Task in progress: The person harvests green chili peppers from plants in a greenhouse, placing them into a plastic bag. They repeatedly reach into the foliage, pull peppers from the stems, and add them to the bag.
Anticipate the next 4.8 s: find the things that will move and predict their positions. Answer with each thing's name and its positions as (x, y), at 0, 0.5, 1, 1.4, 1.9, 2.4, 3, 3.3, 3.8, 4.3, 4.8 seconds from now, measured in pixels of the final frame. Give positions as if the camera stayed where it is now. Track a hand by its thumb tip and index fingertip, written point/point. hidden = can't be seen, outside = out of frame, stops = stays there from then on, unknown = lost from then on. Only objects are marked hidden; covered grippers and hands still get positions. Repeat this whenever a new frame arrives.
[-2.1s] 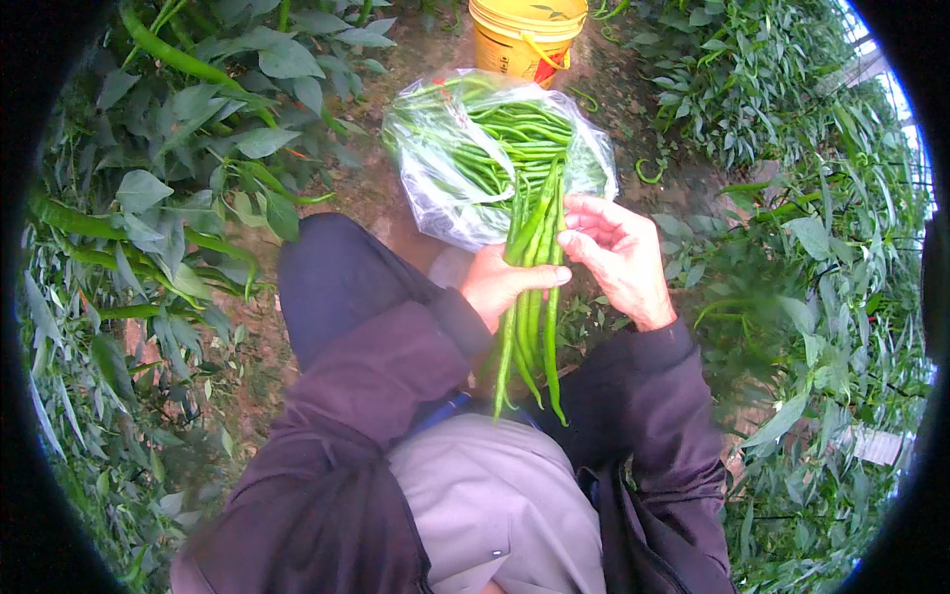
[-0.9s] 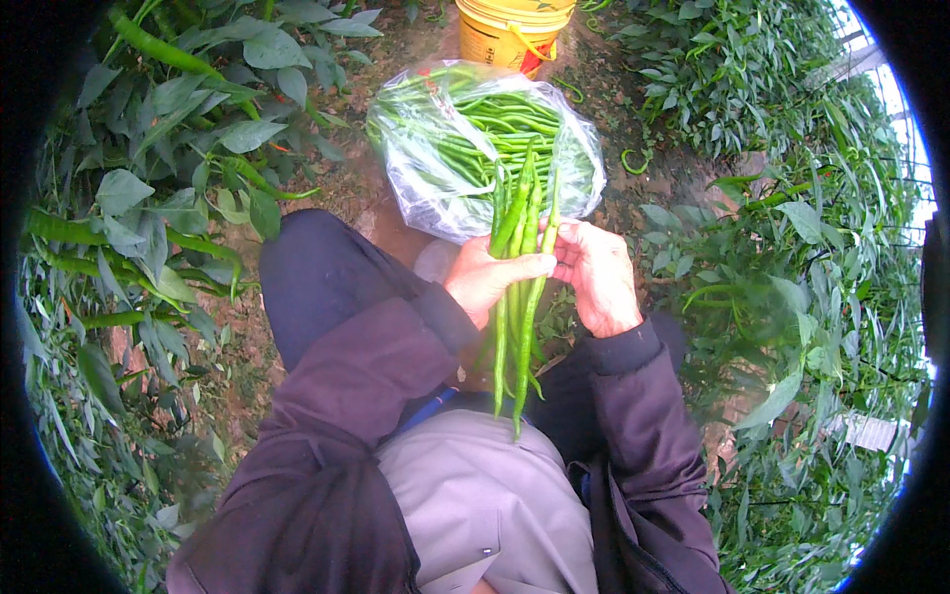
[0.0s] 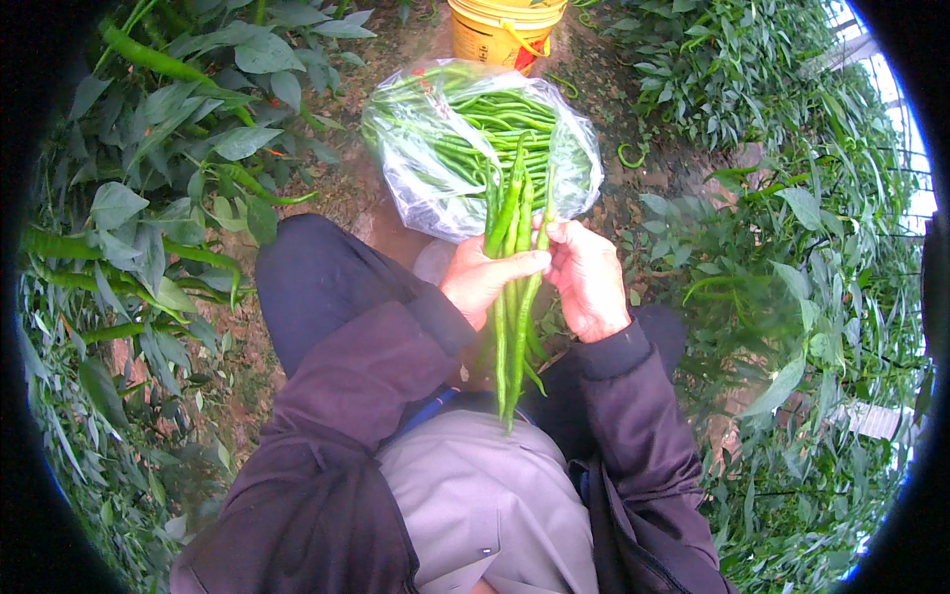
left hand: (542, 257)/(543, 237) (536, 258)/(538, 240) (527, 245)/(537, 235) (534, 254)/(540, 234) (527, 248)/(537, 235) (538, 258)/(541, 236) (529, 249)/(535, 237) (531, 250)/(536, 237) (544, 261)/(544, 237) stops
right hand: (555, 227)/(537, 223) (554, 225)/(535, 222) (552, 218)/(531, 216) (551, 223)/(535, 219) (545, 231)/(528, 214) (548, 223)/(533, 220) (576, 231)/(568, 216) (581, 227)/(582, 211) (550, 227)/(539, 222) (557, 230)/(541, 217) (558, 227)/(545, 217)

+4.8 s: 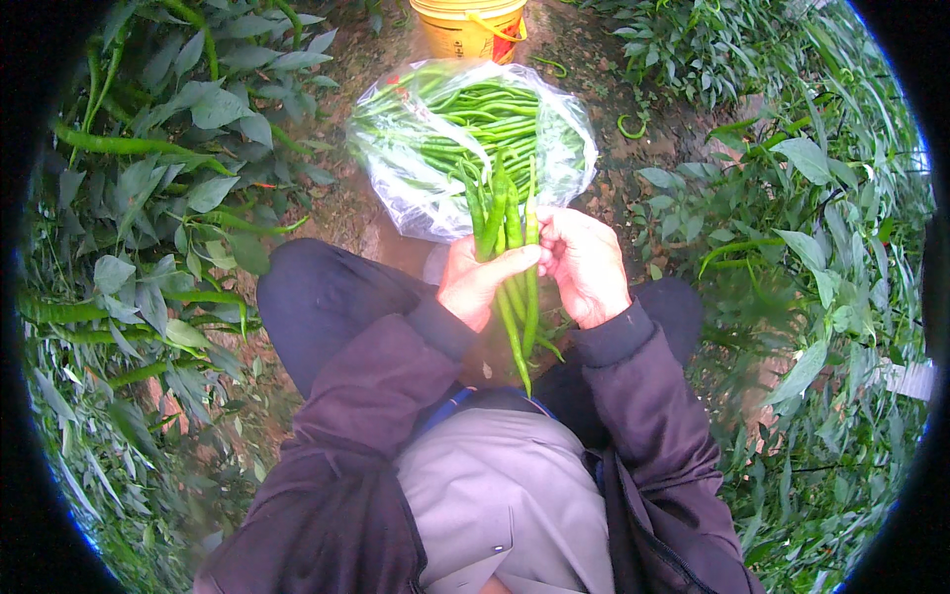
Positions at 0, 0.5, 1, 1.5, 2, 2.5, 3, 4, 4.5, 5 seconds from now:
bunch of long green chili peppers: (512, 267) (509, 265) (496, 259) (590, 209) (572, 179) (472, 101) hidden hidden hidden hidden
clear plastic bag of chili peppers: (473, 148) (473, 148) (473, 148) (473, 148) (467, 137) (432, 107) (433, 102) (435, 110) (442, 115) (456, 132)
left hand: (529, 252)/(536, 225) (520, 243)/(531, 232) (514, 235)/(512, 226) (505, 184)/(484, 168) (452, 146)/(445, 146) (301, 51)/(328, 54) (281, 45)/(326, 51) (285, 40)/(329, 53) (298, 37)/(333, 47) (317, 42)/(337, 53)
right hand: (544, 217)/(529, 209) (580, 231)/(586, 203) (507, 327)/(525, 247) (574, 266)/(577, 231) (607, 232)/(598, 184) (505, 108)/(487, 93) (427, 192)/(419, 141) (383, 187)/(381, 146) (394, 186)/(378, 156) (469, 203)/(468, 185)

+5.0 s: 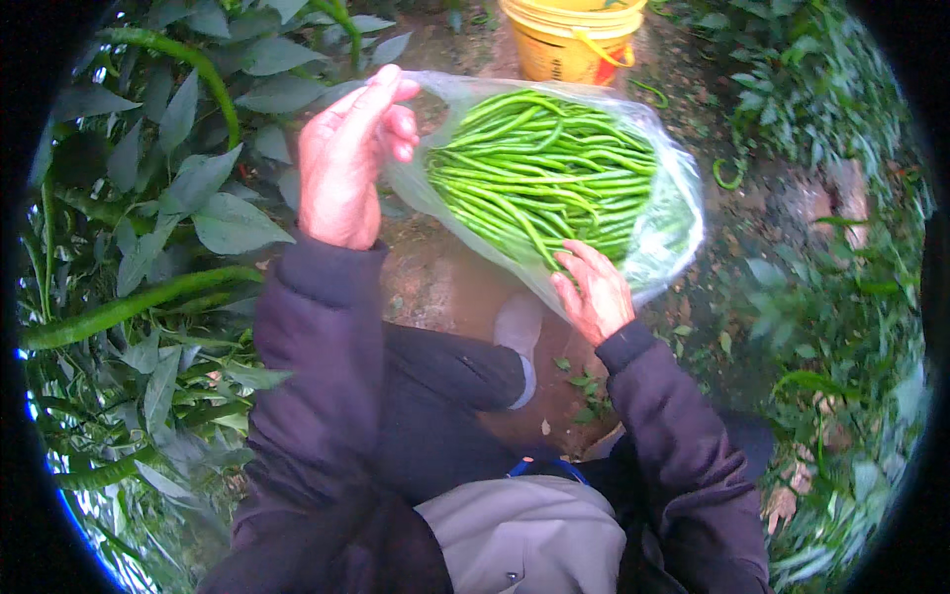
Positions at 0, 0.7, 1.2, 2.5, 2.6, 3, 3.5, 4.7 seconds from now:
clear plastic bag of chili peppers: (552, 183) (605, 236) stops
left hand: (381, 76)/(413, 89) (728, 412)/(757, 380) (617, 456)/(639, 427) (748, 440)/(746, 399) (740, 444)/(740, 405) (745, 448)/(735, 447) (740, 441)/(729, 440) (731, 434)/(725, 436)
right hand: (561, 281)/(563, 257) (718, 451)/(723, 442) (774, 441)/(771, 435) (768, 429)/(768, 421) (764, 431)/(766, 420) (775, 431)/(770, 425) (772, 441)/(769, 433) (778, 448)/(775, 437)

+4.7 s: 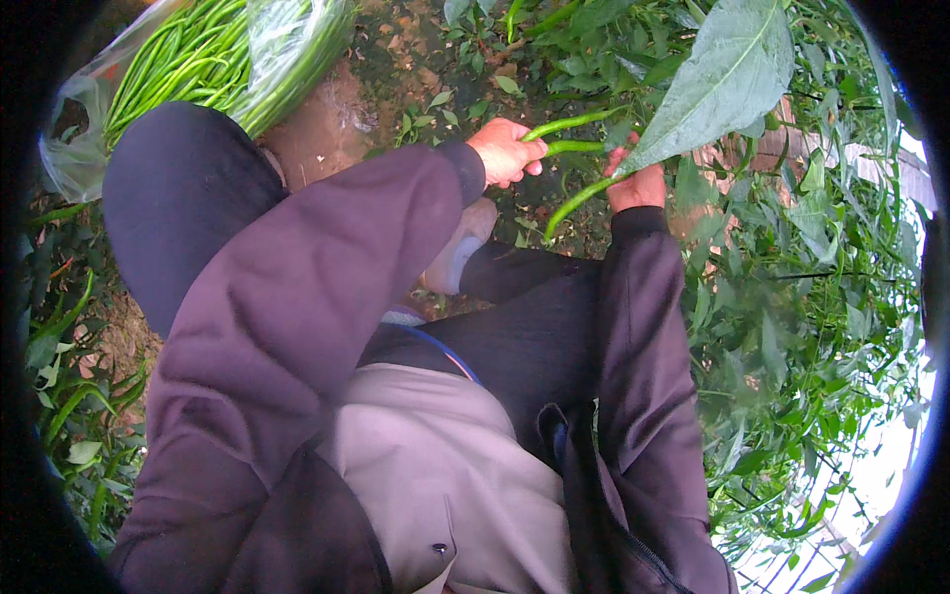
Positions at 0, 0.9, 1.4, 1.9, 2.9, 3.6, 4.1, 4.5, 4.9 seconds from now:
small bunch of green chili peppers: (543, 140) (542, 145) (543, 144) (549, 154) (495, 203) (449, 199) (435, 191) (449, 190) (456, 184)
long green chili pepper: (585, 195) (599, 235) (571, 189) (572, 177) (499, 228) hidden hidden hidden hidden
long green chili pepper: hidden hidden hidden hidden hidden (583, 143) (583, 143) (592, 144) (591, 174)
left hand: (545, 148)/(542, 157) (537, 151)/(533, 158) (534, 152)/(531, 143) (547, 168)/(545, 161) (497, 221)/(499, 223) (468, 217)/(469, 221) (455, 208)/(457, 210) (472, 199)/(472, 205) (477, 197)/(480, 203)
right hand: (642, 148)/(630, 138) (610, 147)/(610, 151) (633, 113)/(620, 110) (636, 108)/(626, 106) (569, 139)/(527, 159) (503, 141)/(496, 149) (677, 141)/(669, 142) (669, 161)/(661, 153) (680, 187)/(674, 183)

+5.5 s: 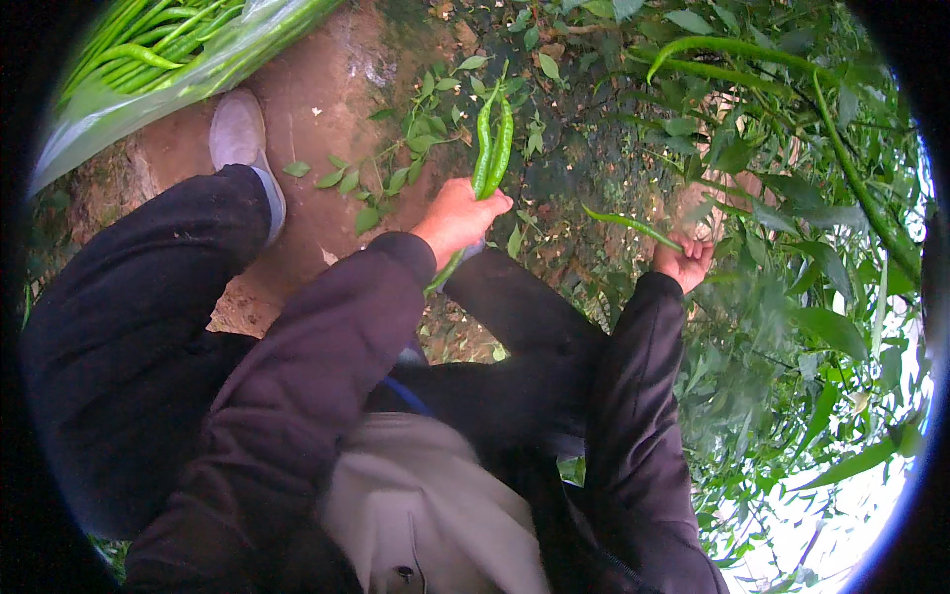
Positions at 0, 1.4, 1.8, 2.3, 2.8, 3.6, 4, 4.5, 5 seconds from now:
small bunch of green chili peppers: (485, 175) (472, 160) (473, 160) (530, 186) (499, 165) (575, 177) (540, 159) (365, 141) (383, 175)
long green chili pepper: (635, 226) (505, 156) (509, 157) hidden hidden hidden hidden hidden hidden
long green chili pepper: hidden (657, 126) (642, 197) (551, 189) hidden hidden hidden hidden hidden
left hand: (506, 201)/(503, 207) (490, 180)/(482, 179) (492, 181)/(482, 181) (537, 217)/(536, 209) (515, 196)/(505, 190) (598, 214)/(599, 200) (553, 201)/(552, 190) (388, 177)/(391, 160) (400, 225)/(396, 211)
right hand: (712, 246)/(709, 247) (716, 155)/(717, 147) (721, 167)/(714, 159) (597, 110)/(578, 113) (704, 105)/(692, 97) (626, 164)/(618, 144) (790, 171)/(786, 151) (757, 111)/(752, 97) (741, 110)/(739, 97)

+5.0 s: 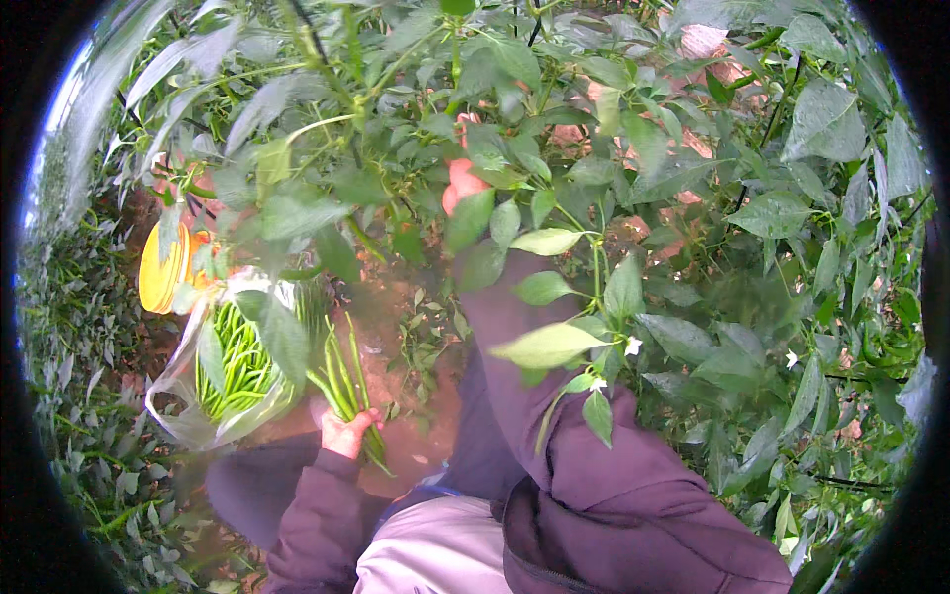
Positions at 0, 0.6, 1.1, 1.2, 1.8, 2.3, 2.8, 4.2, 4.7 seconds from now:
small bunch of green chili peppers: (349, 398) (356, 408) (364, 403) (365, 406) (380, 394) (379, 385) (354, 394) (304, 404) (309, 397)
left hand: (373, 414)/(370, 409) (380, 420)/(378, 413) (389, 417)/(388, 412) (392, 417)/(390, 412) (402, 407)/(399, 401) (402, 401)/(400, 394) (380, 407)/(379, 403) (315, 404)/(323, 385) (328, 405)/(324, 394)
right hand: (425, 198)/(420, 194) (410, 243)/(405, 242) (455, 190)/(450, 189) (473, 171)/(469, 169) (497, 161)/(491, 151) (525, 237)/(512, 211) (442, 305)/(419, 300) (281, 377)/(281, 371) (286, 403)/(289, 373)

